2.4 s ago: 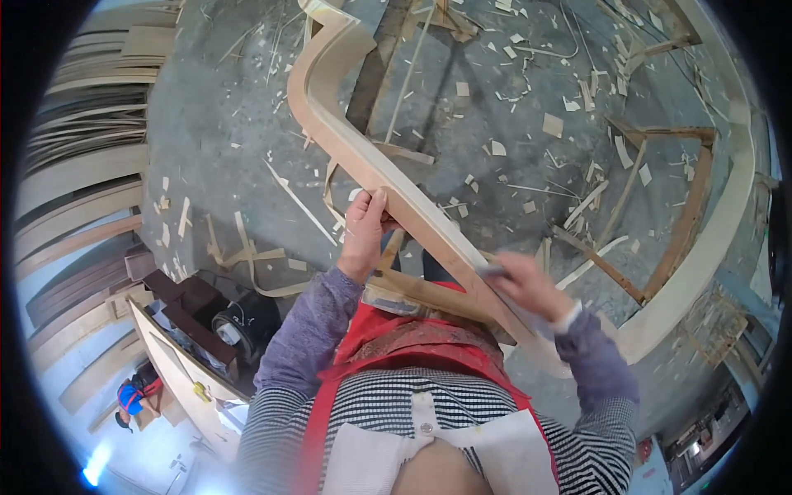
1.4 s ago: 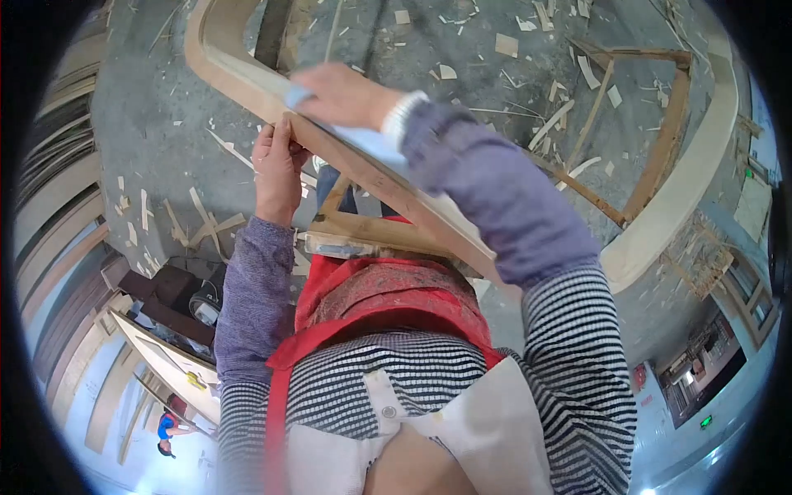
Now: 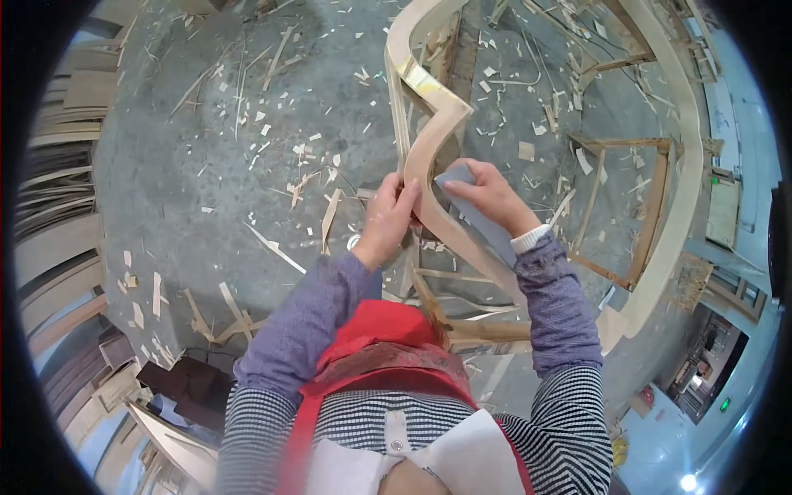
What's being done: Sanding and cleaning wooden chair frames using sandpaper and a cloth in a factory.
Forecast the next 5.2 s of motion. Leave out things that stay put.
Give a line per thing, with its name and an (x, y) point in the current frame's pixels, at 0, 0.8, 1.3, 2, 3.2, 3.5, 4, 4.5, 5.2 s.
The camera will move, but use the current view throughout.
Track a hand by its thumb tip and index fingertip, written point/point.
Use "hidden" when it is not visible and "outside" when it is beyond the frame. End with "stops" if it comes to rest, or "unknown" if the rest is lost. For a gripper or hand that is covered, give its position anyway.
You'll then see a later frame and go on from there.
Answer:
folded light-blue sandpaper sheet: (478, 215) (465, 229) (454, 176) (474, 203) (491, 189) (477, 178) (444, 79) (452, 91) (513, 94)
left hand: (416, 185)/(421, 191) (406, 182)/(412, 190) (407, 189)/(411, 198) (409, 189)/(414, 191) (407, 190)/(410, 194) (407, 194)/(409, 195) (389, 140)/(388, 146) (399, 44)/(395, 58) (400, 48)/(397, 60)
right hand: (443, 184)/(441, 181) (439, 198)/(445, 192) (444, 173)/(450, 165) (457, 144)/(463, 140) (477, 123)/(481, 122) (477, 115)/(485, 116) (437, 77)/(441, 69) (433, 58)/(440, 64) (433, 72)/(439, 70)

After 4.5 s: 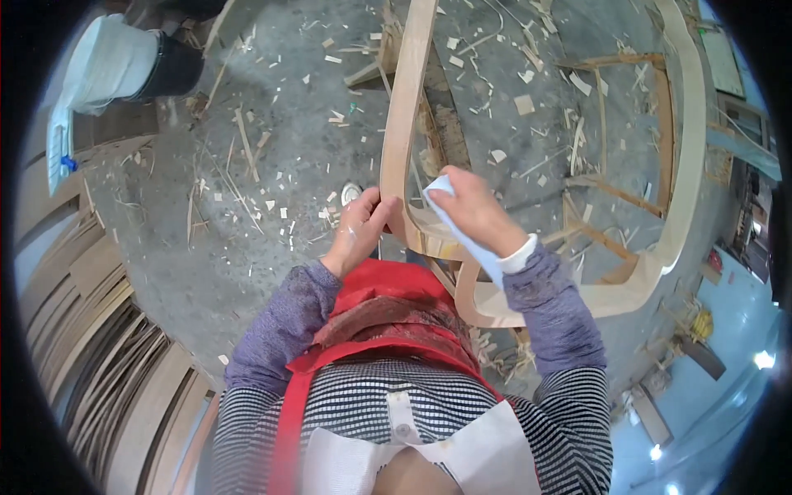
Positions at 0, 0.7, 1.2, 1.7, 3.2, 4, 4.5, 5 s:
folded light-blue sandpaper sheet: (465, 235) (521, 225) (517, 220) (518, 228) (459, 178) (420, 221) (418, 169) (425, 155)
left hand: (392, 200)/(394, 206) (395, 202)/(397, 206) (391, 204)/(393, 207) (388, 203)/(392, 205) (389, 204)/(392, 206) (386, 206)/(390, 204) (384, 209)/(388, 209) (381, 214)/(386, 213)
right hand: (432, 199)/(440, 195) (442, 227)/(445, 216) (433, 230)/(433, 218) (434, 238)/(438, 223) (414, 127)/(429, 123) (412, 158)/(420, 158) (426, 101)/(431, 105) (418, 92)/(423, 97)

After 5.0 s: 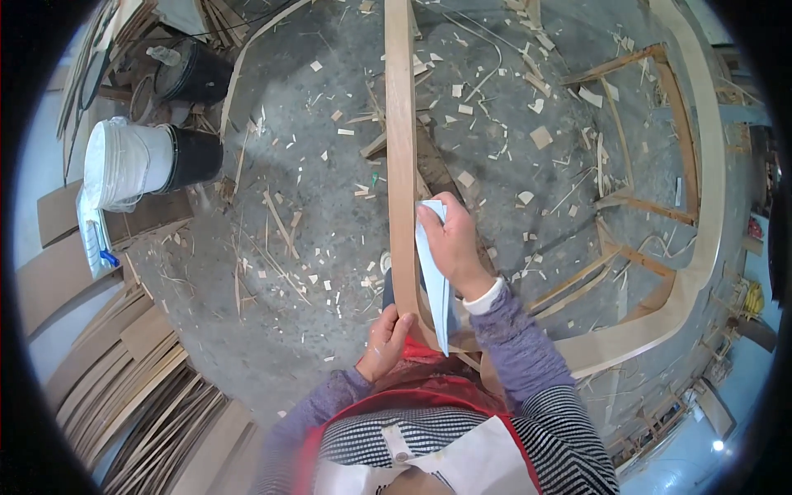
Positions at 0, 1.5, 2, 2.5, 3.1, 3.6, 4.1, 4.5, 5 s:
folded light-blue sandpaper sheet: (434, 272) (452, 344) (415, 184) (429, 157) (425, 124) (414, 91) (419, 87) outside outside
left hand: (407, 319)/(412, 314) (406, 318)/(408, 316) (396, 316)/(405, 306) (276, 197)/(290, 212) outside/(394, 3) outside outside outside/(391, 1) outside
right hand: (418, 210)/(425, 210) (419, 286)/(430, 284) (409, 105)/(419, 108) (418, 97)/(431, 98) (418, 100)/(431, 101) (409, 32)/(418, 34) (412, 53)/(416, 59) outside outside

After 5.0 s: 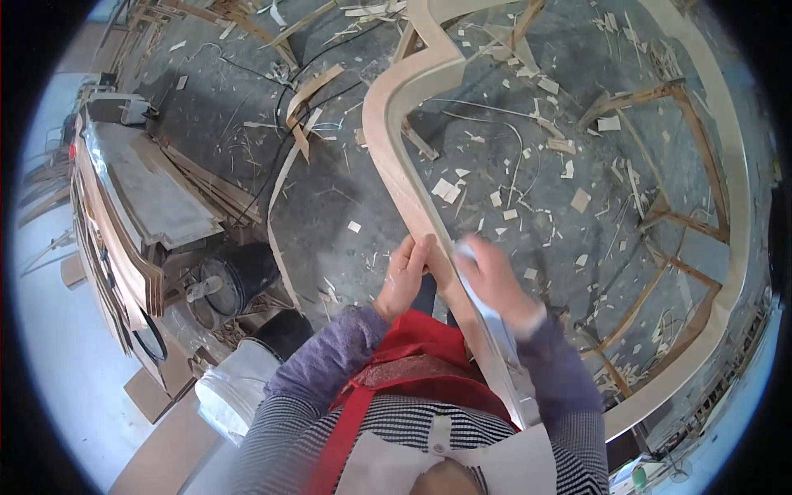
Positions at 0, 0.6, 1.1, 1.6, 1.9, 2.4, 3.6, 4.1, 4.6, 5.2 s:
folded light-blue sandpaper sheet: (485, 307) (454, 235) (425, 160) (415, 181) (414, 182) (497, 254) (441, 185) (436, 57) (369, 82) (442, 236)
left hand: (423, 238)/(437, 244) (428, 244)/(441, 243) (430, 247)/(440, 248) (431, 250)/(438, 245) (435, 255)/(441, 246) (419, 245)/(434, 246) (428, 263)/(445, 266) (394, 234)/(409, 243) (364, 251)/(383, 264) (354, 277)/(369, 288)
right hand: (459, 261)/(468, 254) (420, 177)/(428, 173) (400, 88)/(410, 87) (400, 104)/(409, 108) (401, 99)/(412, 103) (451, 199)/(458, 191) (427, 146)/(446, 91) (435, 65)/(438, 38) (369, 99)/(361, 74) (391, 226)/(385, 188)

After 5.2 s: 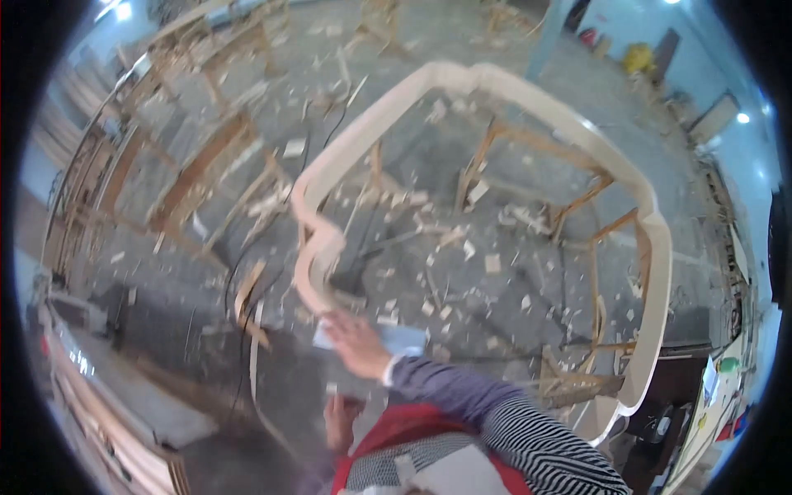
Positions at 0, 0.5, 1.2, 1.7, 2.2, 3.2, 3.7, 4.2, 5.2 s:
folded light-blue sandpaper sheet: (376, 338) (593, 414) (534, 444) (596, 440) (661, 375) (517, 456) (491, 440) (366, 389) hidden
left hand: (339, 393)/(354, 399) (397, 442)/(407, 446) (458, 453)/(458, 454) (458, 443)/(455, 446) (510, 478)/(506, 478) outside outside outside outside
right hand: (343, 347)/(328, 325) (579, 425)/(587, 407) (524, 460)/(529, 444) (589, 449)/(597, 436) (657, 381)/(661, 372) (528, 465)/(528, 461) (500, 447)/(501, 443) (375, 396)/(378, 389) (276, 367)/(281, 358)

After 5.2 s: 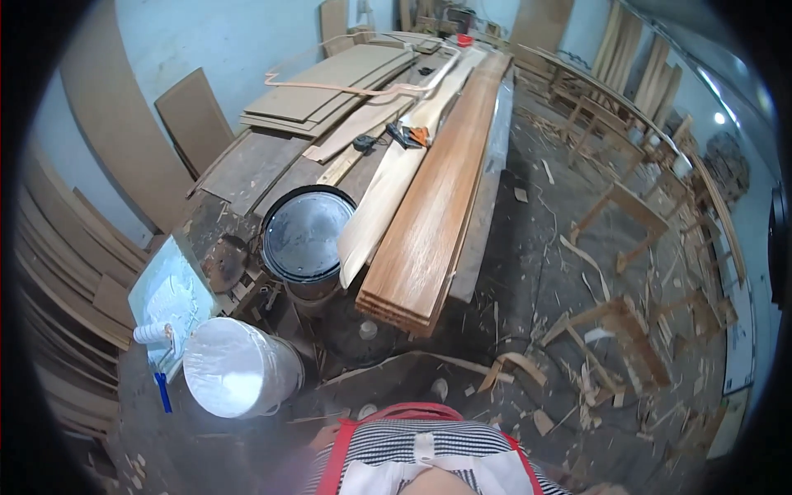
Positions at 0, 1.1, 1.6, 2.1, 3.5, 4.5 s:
folded light-blue sandpaper sheet: hidden (340, 413) (221, 463) (170, 444) (112, 258) (183, 164)
left hand: (348, 430)/(350, 427) outside outside outside (102, 300)/(103, 302) (162, 190)/(158, 196)
right hand: (492, 446)/(495, 445) (353, 425)/(347, 412) (228, 462)/(221, 456) (172, 447)/(176, 448) (109, 266)/(111, 259) (177, 165)/(181, 160)

